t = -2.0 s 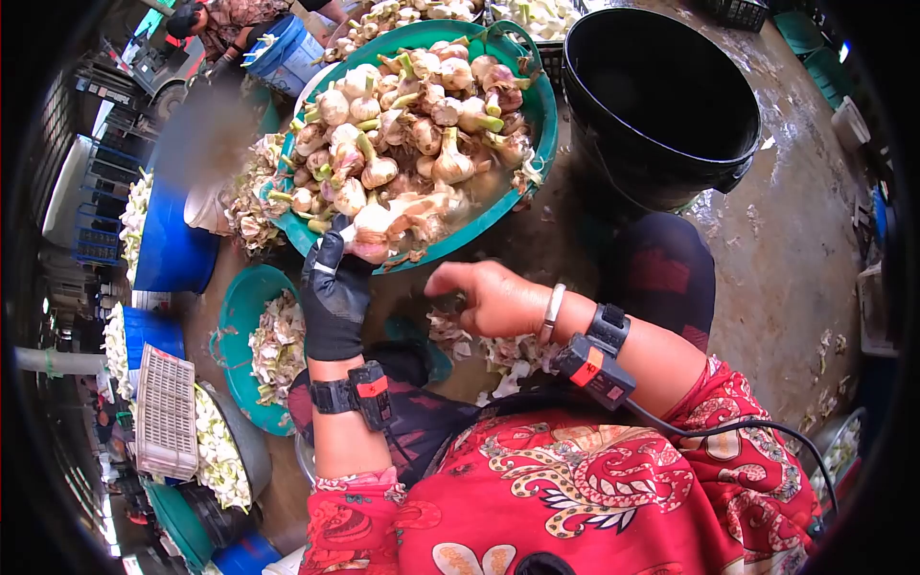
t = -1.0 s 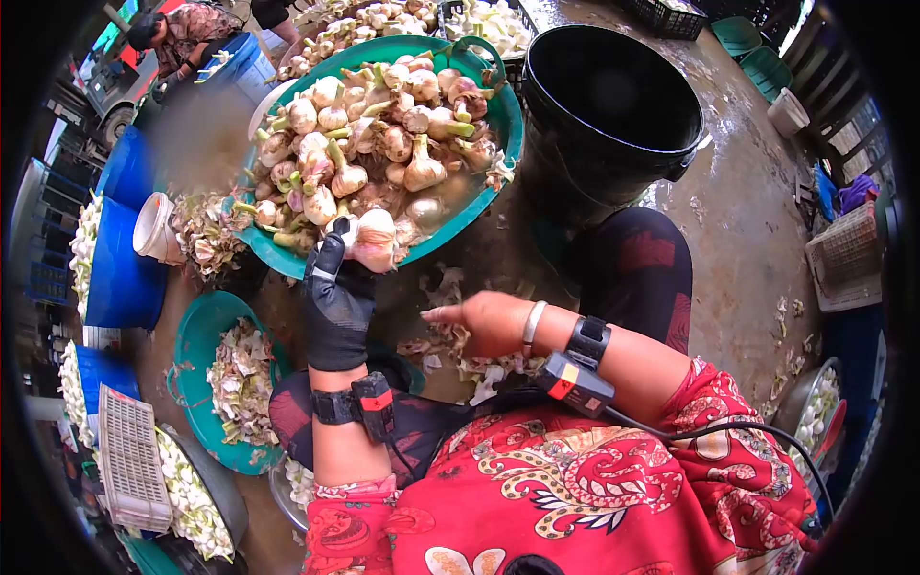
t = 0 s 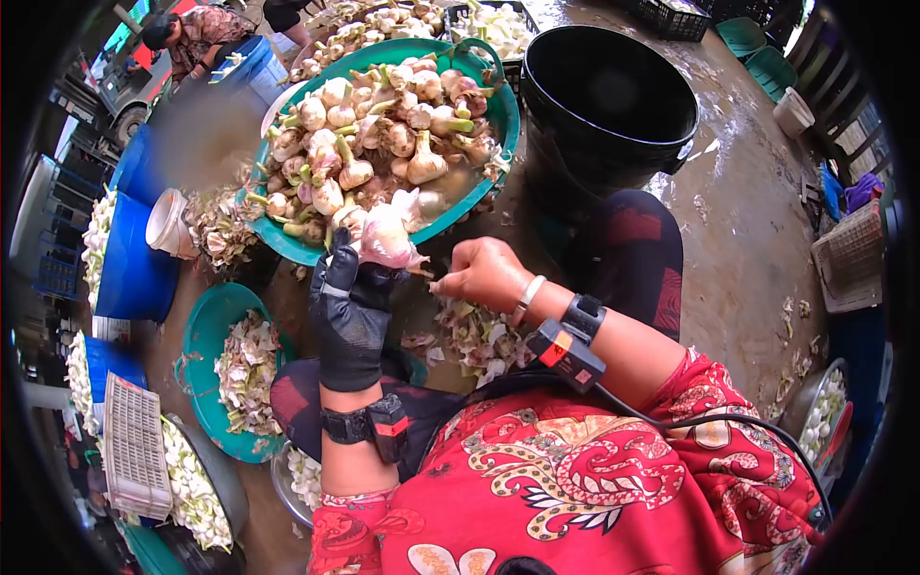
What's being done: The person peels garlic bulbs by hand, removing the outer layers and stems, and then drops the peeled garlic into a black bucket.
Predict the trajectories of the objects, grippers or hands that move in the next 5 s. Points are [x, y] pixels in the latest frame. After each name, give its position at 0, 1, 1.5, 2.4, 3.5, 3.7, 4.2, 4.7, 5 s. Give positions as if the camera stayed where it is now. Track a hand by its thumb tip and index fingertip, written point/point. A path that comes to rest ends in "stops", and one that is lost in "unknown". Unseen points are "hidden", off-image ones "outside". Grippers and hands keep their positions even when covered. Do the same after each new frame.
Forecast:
large pinkish-white garlic bulb: [385, 239] [392, 240] [418, 244] [428, 239] [416, 234] [420, 239] [438, 240] [436, 241] [477, 228]
left hand: [345, 255]/[349, 228] [346, 251]/[365, 232] [378, 249]/[393, 229] [436, 261]/[413, 213] [425, 258]/[396, 211] [447, 268]/[403, 209] [449, 263]/[424, 210] [459, 258]/[423, 205] [488, 267]/[480, 229]
right hand: [441, 277]/[453, 273] [463, 178]/[463, 182] [449, 192]/[461, 202] [443, 225]/[432, 233] [441, 248]/[445, 255] [465, 231]/[464, 231] [461, 231]/[459, 236] [469, 233]/[449, 224] [516, 208]/[462, 194]

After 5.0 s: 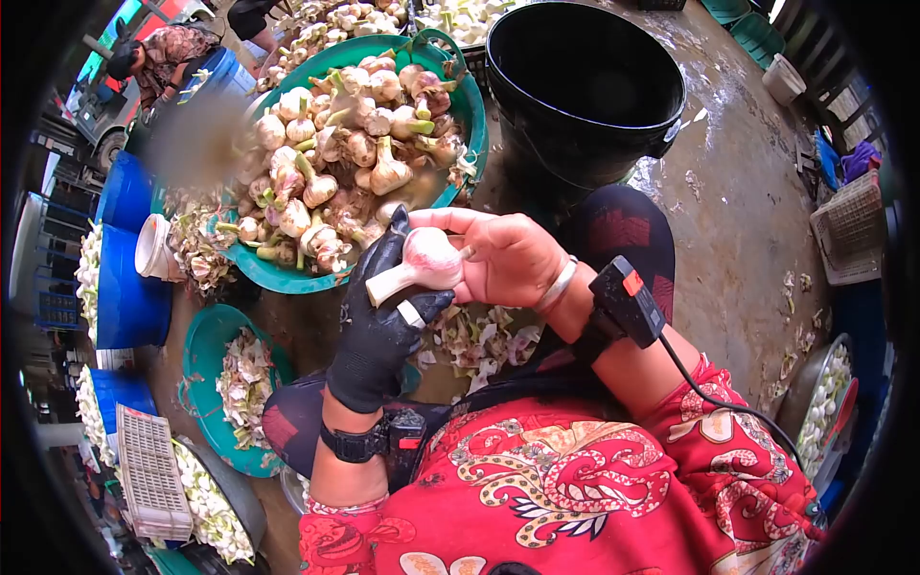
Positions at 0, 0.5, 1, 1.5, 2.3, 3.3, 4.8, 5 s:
large pinkish-white garlic bulb: [430, 259] [564, 41] hidden hidden hidden hidden hidden hidden
tan long-necked garlic bulb: [388, 172] [388, 172] [409, 188] [406, 186] [418, 196] [401, 286] hidden hidden
left hand: [446, 299]/[433, 261] [391, 180]/[373, 152] [408, 187]/[403, 173] [367, 191]/[375, 178] [384, 227]/[386, 202] [355, 296]/[349, 277] [345, 247]/[343, 228] [341, 249]/[346, 229]
right hand: [471, 234]/[412, 220] [595, 55]/[539, 55] [462, 135]/[460, 136] [400, 214]/[394, 154] [412, 199]/[403, 166] [375, 229]/[362, 217] [395, 230]/[387, 205] [381, 251]/[360, 210]

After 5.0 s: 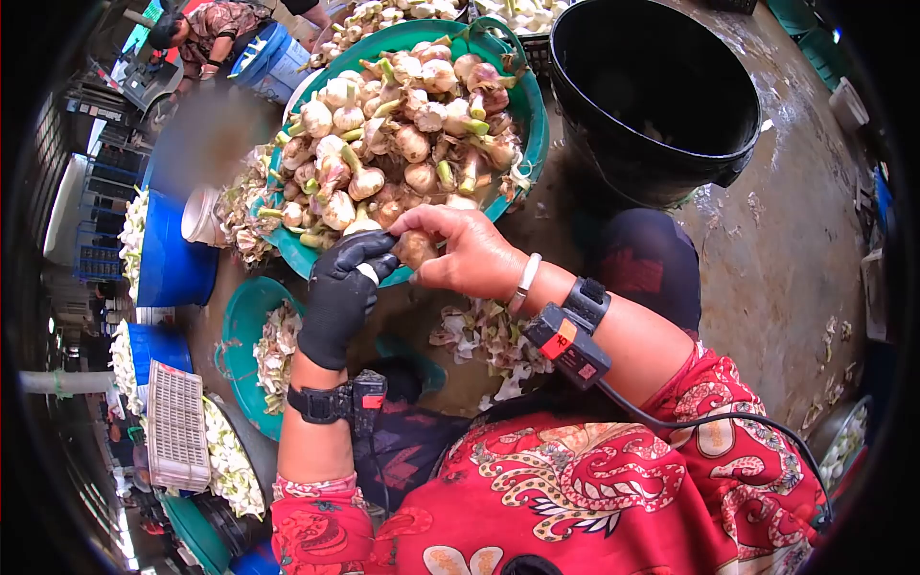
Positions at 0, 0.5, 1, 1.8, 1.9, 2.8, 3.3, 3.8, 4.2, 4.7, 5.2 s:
brownish green-stemmed garlic bulb: [414, 249] [406, 259] [404, 254] [412, 272] [418, 287] [398, 257] [396, 268] [420, 328] [402, 301] [387, 319] [370, 302]
left hand: [380, 260]/[387, 239] [374, 265]/[382, 242] [371, 269]/[379, 246] [385, 279]/[384, 260] [389, 284]/[386, 265] [376, 274]/[380, 256] [367, 291]/[372, 263] [387, 306]/[394, 290] [373, 316]/[370, 287] [374, 316]/[366, 290] [351, 312]/[352, 301]
right hand: [420, 269]/[402, 225] [411, 281]/[390, 239] [406, 251]/[392, 230] [405, 250]/[397, 270] [404, 267]/[409, 301] [402, 282]/[391, 232] [395, 294]/[383, 244] [402, 299]/[405, 334] [395, 330]/[393, 277] [384, 322]/[382, 318] [392, 287]/[386, 240]

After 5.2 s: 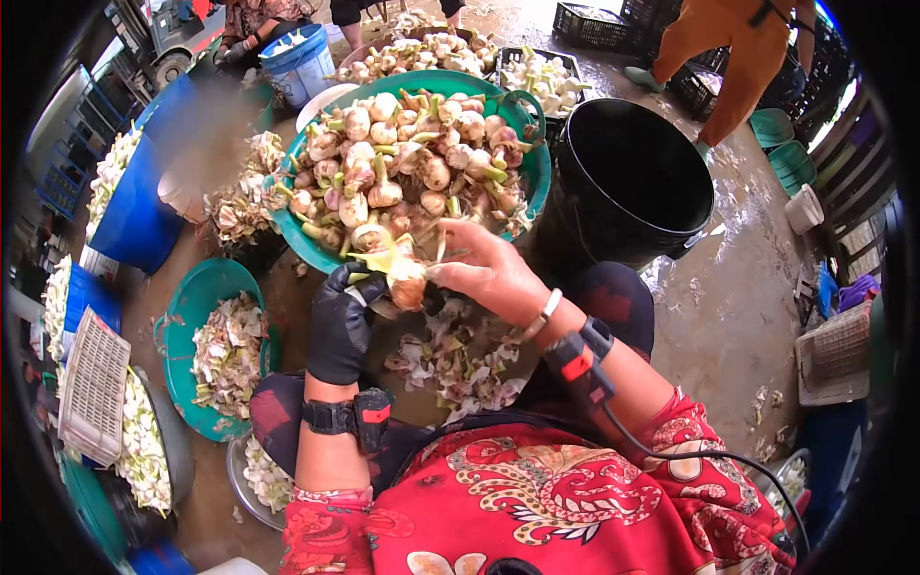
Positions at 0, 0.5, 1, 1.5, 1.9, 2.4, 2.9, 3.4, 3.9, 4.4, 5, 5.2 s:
brownish green-stemmed garlic bulb: [405, 279] [410, 284] [402, 269] [411, 269] [415, 275] [419, 273] [427, 263] [418, 263] [408, 281] [441, 296] hidden hidden
left hand: [381, 286]/[383, 277] [399, 296]/[403, 275] [370, 268]/[377, 249] [416, 295]/[403, 284] [422, 304]/[414, 293] [394, 279]/[392, 261] [436, 296]/[428, 285] [371, 274]/[383, 255] [366, 280]/[390, 268] [392, 292]/[405, 282] [274, 316]/[272, 306] [390, 261]/[389, 236]
right hand: [438, 266]/[438, 229] [419, 288]/[427, 277] [421, 295]/[416, 265] [430, 273]/[439, 270] [441, 268]/[443, 268] [444, 255]/[452, 262] [449, 273]/[452, 275] [466, 255]/[459, 264] [508, 209]/[494, 217] [458, 263]/[458, 295] [448, 309]/[460, 308] [459, 310]/[456, 313]

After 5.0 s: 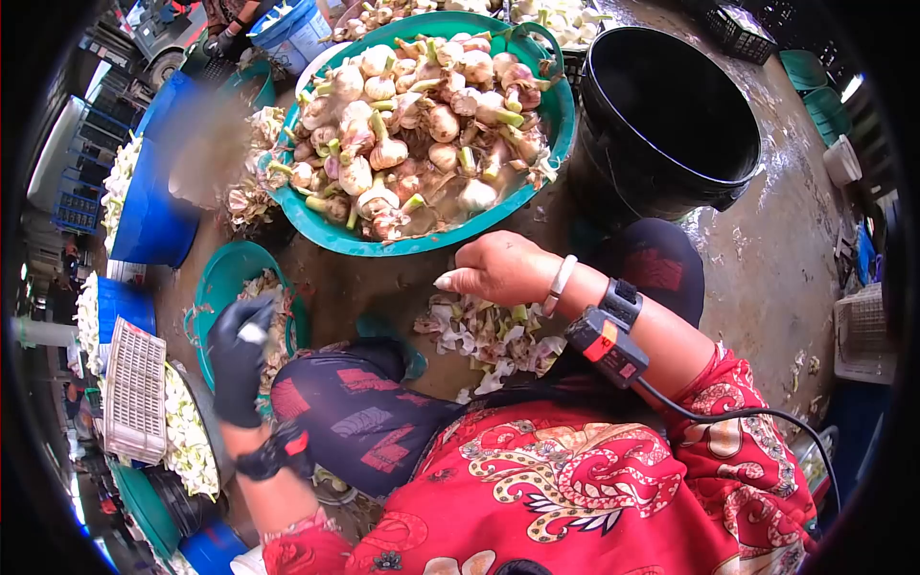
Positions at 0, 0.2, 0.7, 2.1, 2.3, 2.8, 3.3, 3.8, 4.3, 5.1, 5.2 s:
purple-streaked green-stemmed garlic bulb: [378, 206] [378, 206] [387, 204] [425, 248] [438, 243] [448, 274] [417, 246] [400, 268] [382, 276] [405, 280] [405, 280]
left hand: [270, 316]/[268, 304] [392, 233]/[390, 205] [394, 219]/[396, 198] [403, 256]/[407, 227] [397, 272]/[402, 247] [345, 262]/[346, 239] [410, 273]/[414, 237] [404, 291]/[396, 258] [351, 299]/[371, 255] [396, 305]/[399, 265] [393, 299]/[386, 255]
right hand: [461, 286]/[475, 282] [475, 283]/[474, 285] [470, 235]/[463, 234] [450, 224]/[426, 237] [452, 212]/[443, 236] [461, 240]/[420, 264] [421, 269]/[406, 228] [433, 265]/[433, 254] [429, 300]/[443, 304] [434, 274]/[427, 272] [431, 272]/[428, 270]

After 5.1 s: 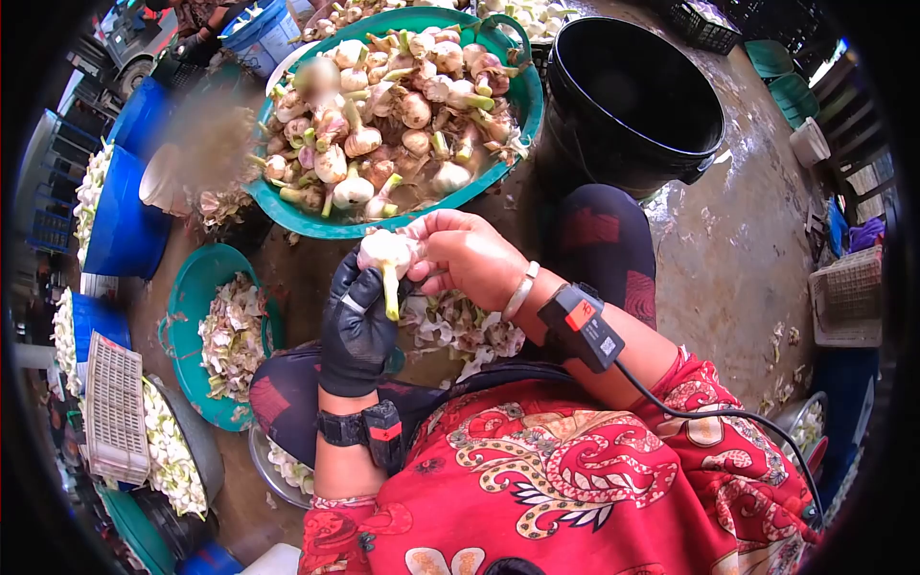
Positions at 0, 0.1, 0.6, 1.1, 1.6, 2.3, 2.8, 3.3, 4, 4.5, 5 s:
purple-streaked green-stemmed garlic bulb: [387, 252] [387, 252] [382, 244] [390, 249] [177, 372] hidden hidden hidden hidden hidden hidden
small white green-stemmed garlic bulb: [379, 206] [379, 206] [379, 206] [379, 206] [379, 206] [389, 189] [396, 178] [414, 191] [421, 271] [390, 231] [410, 219]
left hand: [380, 274]/[381, 236] [376, 269]/[367, 228] [372, 265]/[357, 220] [355, 255]/[371, 231] [163, 379]/[163, 373] [405, 203]/[390, 190] [388, 172]/[385, 176] [390, 195]/[398, 182] [392, 233]/[398, 218] [351, 226]/[364, 214] [371, 224]/[376, 209]
right hand: [416, 242]/[409, 241] [414, 240]/[410, 239] [412, 234]/[410, 237] [395, 239]/[398, 246] [430, 286]/[433, 278] [444, 242]/[430, 234] [435, 202]/[432, 199] [405, 220]/[408, 165] [408, 240]/[399, 277] [441, 176]/[418, 168] [410, 225]/[412, 188]

